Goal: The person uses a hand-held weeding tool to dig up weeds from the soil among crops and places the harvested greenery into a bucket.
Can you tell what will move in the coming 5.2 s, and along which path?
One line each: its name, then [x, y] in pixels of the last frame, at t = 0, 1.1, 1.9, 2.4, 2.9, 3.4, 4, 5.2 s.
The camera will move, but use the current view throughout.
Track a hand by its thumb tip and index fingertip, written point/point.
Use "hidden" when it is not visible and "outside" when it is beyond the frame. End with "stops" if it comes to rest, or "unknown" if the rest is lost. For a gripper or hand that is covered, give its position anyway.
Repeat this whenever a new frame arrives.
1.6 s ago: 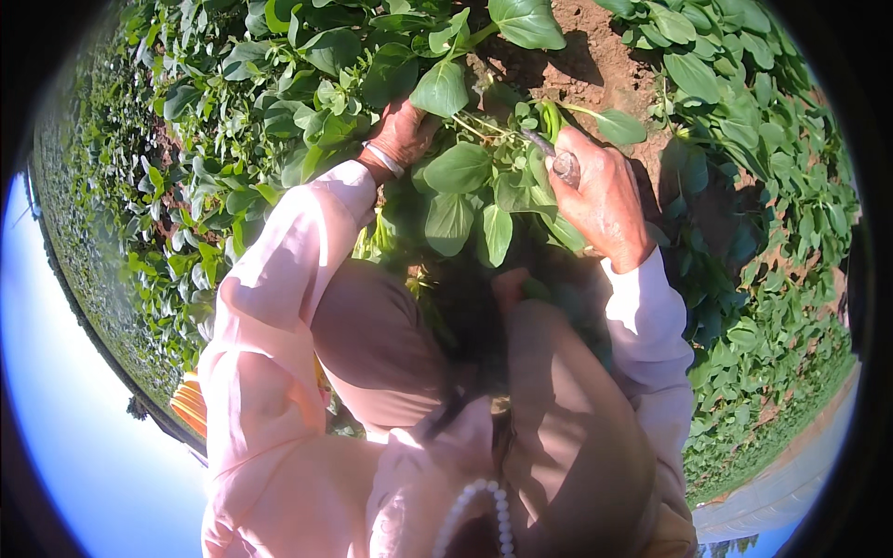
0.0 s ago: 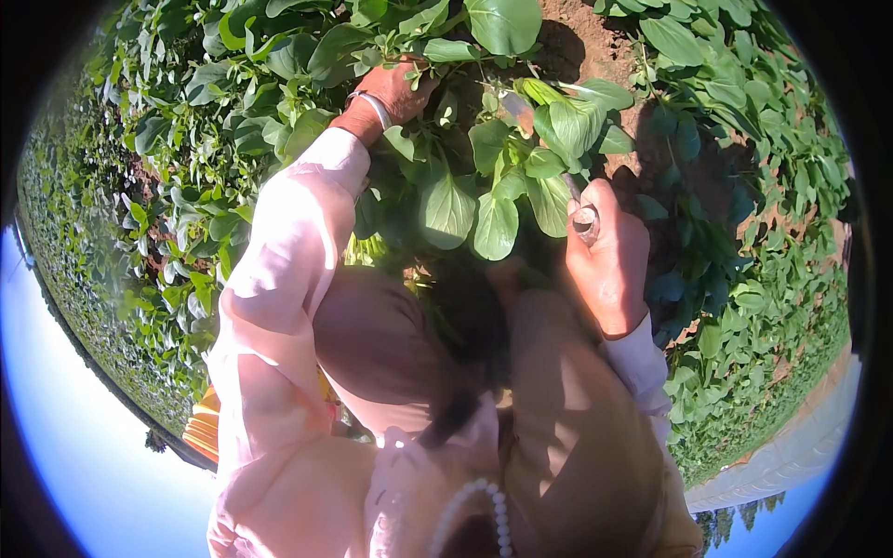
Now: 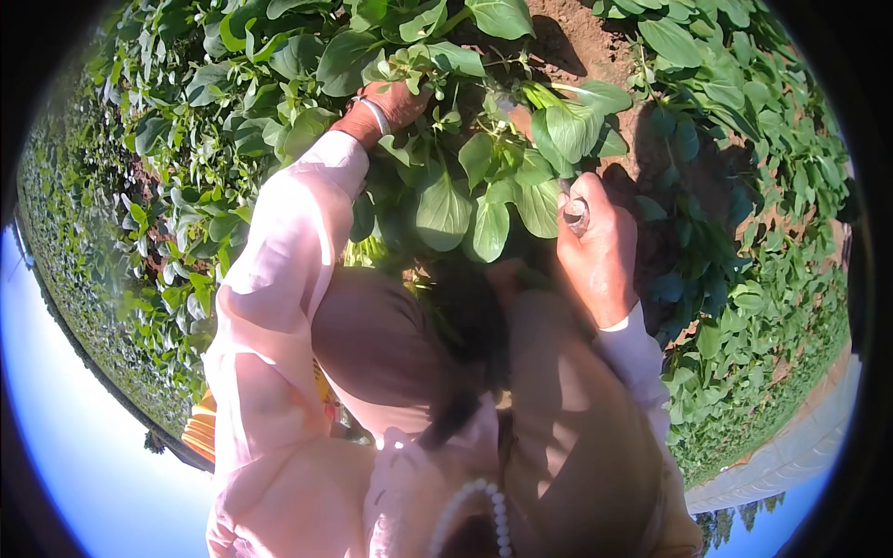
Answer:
metal hand weeding tool: [564, 187] [560, 200] [604, 231] [605, 218] [542, 94] [462, 102] [460, 121] [465, 180]
large bunch of leafy weeds: [416, 67] [491, 46] [502, 80] [521, 88] [340, 31] [353, 46] [342, 52] [312, 100]
left hand: [440, 88]/[444, 70] [477, 68]/[471, 42] [487, 105]/[500, 80] [479, 112]/[494, 93] [327, 60]/[339, 58] [374, 69]/[365, 74] [360, 71]/[357, 75] [338, 106]/[335, 99]
right hand: [571, 215]/[581, 204] [542, 202]/[560, 201] [590, 225]/[602, 232] [590, 220]/[605, 229] [506, 89]/[524, 95] [486, 140]/[494, 128] [456, 131]/[466, 120] [484, 202]/[488, 189]

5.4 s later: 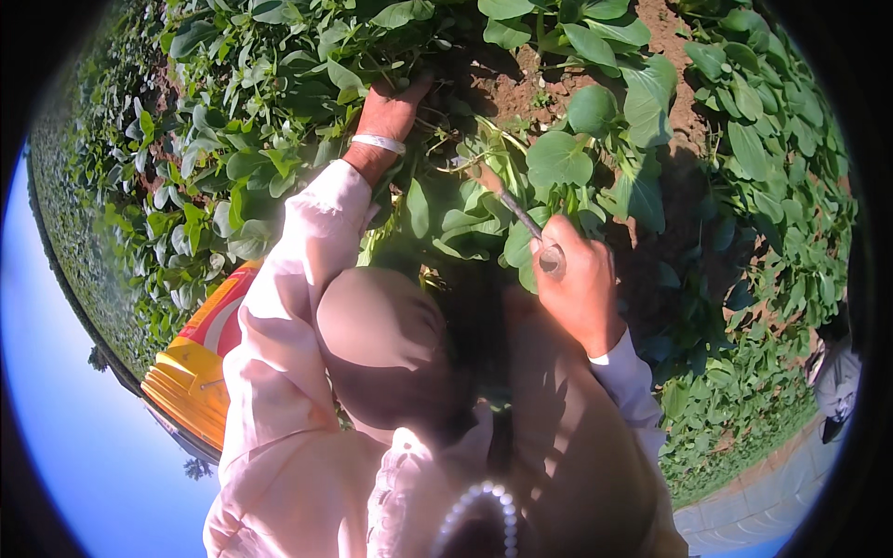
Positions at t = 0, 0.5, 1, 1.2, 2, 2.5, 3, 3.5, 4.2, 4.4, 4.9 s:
metal hand weeding tool: [518, 212] [577, 213] [584, 222] [585, 203] [489, 75] [493, 74] [583, 54] [560, 80] [557, 74] [559, 86] [539, 72]
large bunch of leafy weeds: [391, 59] [518, 89] [536, 91] [519, 61] [384, 11] [370, 15] outside outside outside outside outside
left hand: [428, 78]/[429, 73] [498, 135]/[505, 110] [513, 127]/[527, 104] [503, 94]/[508, 67] [413, 43]/[407, 43] [411, 32]/[408, 29] outside/[383, 12] [507, 12]/[490, 8] [515, 6]/outside outside [503, 23]/outside
right hand: [543, 250]/[556, 246] [583, 242]/[598, 253] [579, 239]/[595, 251] [577, 207]/[593, 218] [503, 105]/[514, 101] [508, 93]/[525, 100] [600, 92]/[617, 113] [568, 110]/[581, 127] [562, 101]/[576, 114] [580, 130]/[594, 144] [548, 93]/[560, 107]

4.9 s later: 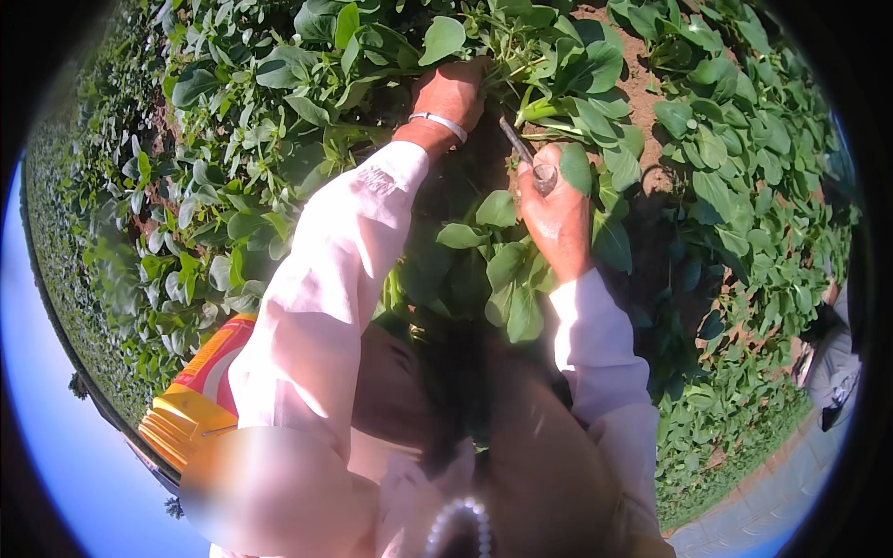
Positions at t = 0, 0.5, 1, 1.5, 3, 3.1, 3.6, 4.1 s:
metal hand weeding tool: [519, 144] [512, 93] [467, 85] [449, 69] [551, 79] [544, 74] [525, 65] [512, 56]
large bunch of leafy weeds: [500, 53] [342, 20] [398, 0] [326, 31] outside outside outside outside
left hand: [487, 90]/[483, 64] [341, 27]/[340, 29] [405, 37]/[395, 33] [334, 44]/[344, 48] [479, 10]/[469, 3] [485, 22]/[470, 9] outside [411, 5]/[386, 11]
right hand: [527, 164]/[538, 177] [525, 126]/[539, 132] [467, 94]/[481, 97] [467, 85]/[483, 86] [550, 100]/[566, 112] [549, 101]/[565, 113] [525, 84]/[541, 94] [510, 75]/[526, 80]

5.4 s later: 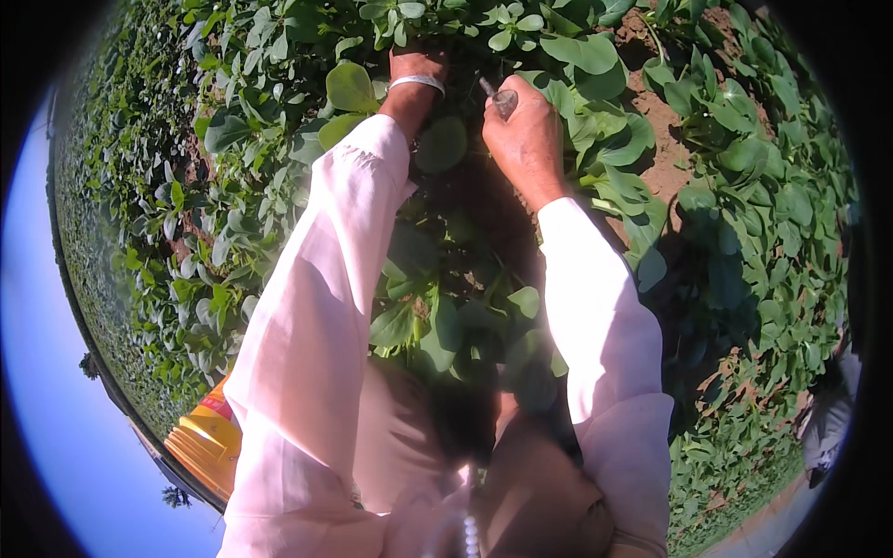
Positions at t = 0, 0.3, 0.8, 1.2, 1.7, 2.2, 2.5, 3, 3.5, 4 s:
metal hand weeding tool: [491, 92] [519, 128] [534, 204] [509, 238] [494, 220] [490, 224] [462, 272] [460, 314] [463, 250] [443, 230]
large bunch of leafy weeds: [412, 25] [357, 55] [243, 209] [217, 281] [172, 404] [192, 508] hidden hidden hidden hidden
left hand: [429, 68]/[427, 65] [375, 66]/[382, 60] [218, 221]/[233, 209] [185, 280]/[198, 266] [140, 385]/[142, 374] [203, 509]/[198, 498] [181, 475]/[166, 455] [389, 214]/[398, 199] [417, 232]/[417, 203] [393, 192]/[400, 180]
right hand: [494, 108]/[508, 114] [526, 150]/[541, 161] [547, 231]/[562, 243] [528, 269]/[544, 282] [501, 240]/[520, 253] [505, 245]/[523, 259] [477, 296]/[491, 303] [478, 330]/[494, 332] [486, 282]/[493, 271] [471, 257]/[472, 246]

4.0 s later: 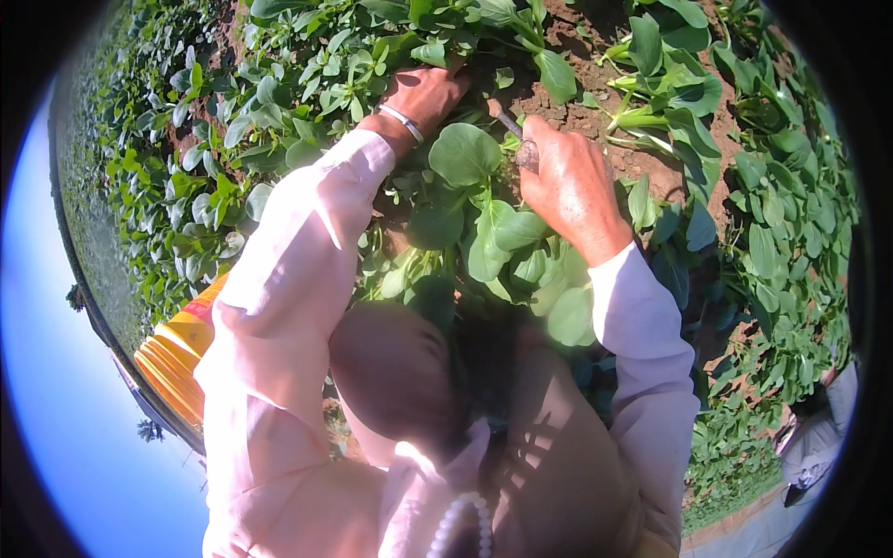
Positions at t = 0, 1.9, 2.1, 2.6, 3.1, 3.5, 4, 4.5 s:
metal hand weeding tool: [512, 127] [550, 162] [555, 186] [552, 188] [542, 175] [570, 255] [557, 230] [564, 216]
left hand: [448, 93]/[457, 84] [502, 73]/[502, 64] [483, 94]/[488, 79] [498, 124]/[496, 111] [517, 113]/[523, 95] [492, 171]/[495, 153] [490, 158]/[495, 141] [470, 169]/[477, 151]
right hand: [537, 161]/[540, 150] [553, 184]/[569, 187] [565, 222]/[581, 224] [561, 225]/[568, 213] [543, 196]/[555, 189] [574, 302]/[587, 297] [560, 275]/[575, 276] [570, 258]/[582, 260]

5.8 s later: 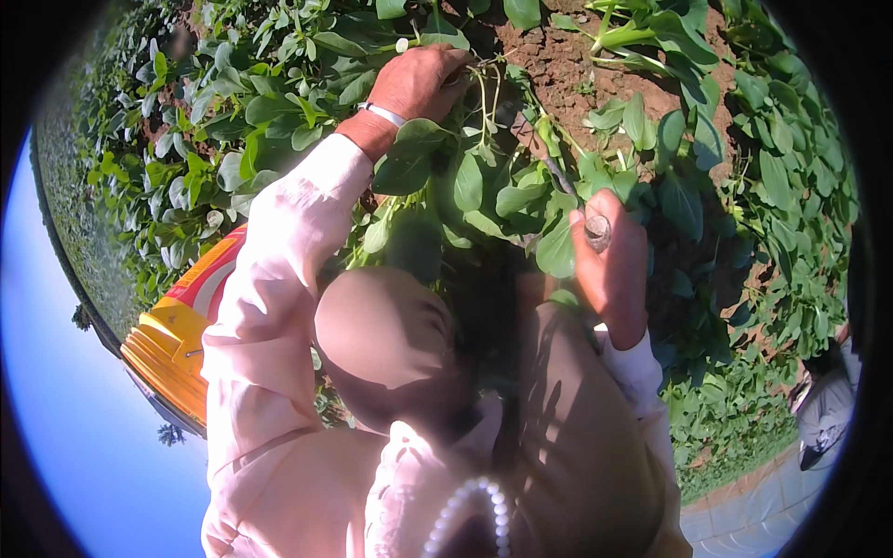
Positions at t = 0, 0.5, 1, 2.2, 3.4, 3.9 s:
metal hand weeding tool: [557, 173] [566, 176] [555, 178] [627, 292] [656, 316] [658, 312]
small bunch of thin-stemmed weeds: [483, 89] [485, 98] [489, 121] [631, 145] [723, 171] [726, 161]
left hand: [466, 84]/[470, 65] [474, 99]/[476, 74] [468, 119]/[479, 106] [633, 147]/[621, 130] [728, 139]/[736, 128] [730, 128]/[744, 118]
right hand: [575, 211]/[592, 222] [583, 222]/[597, 227] [567, 228]/[580, 222] [618, 316]/[628, 326] [649, 329]/[656, 339] [654, 327]/[660, 340]

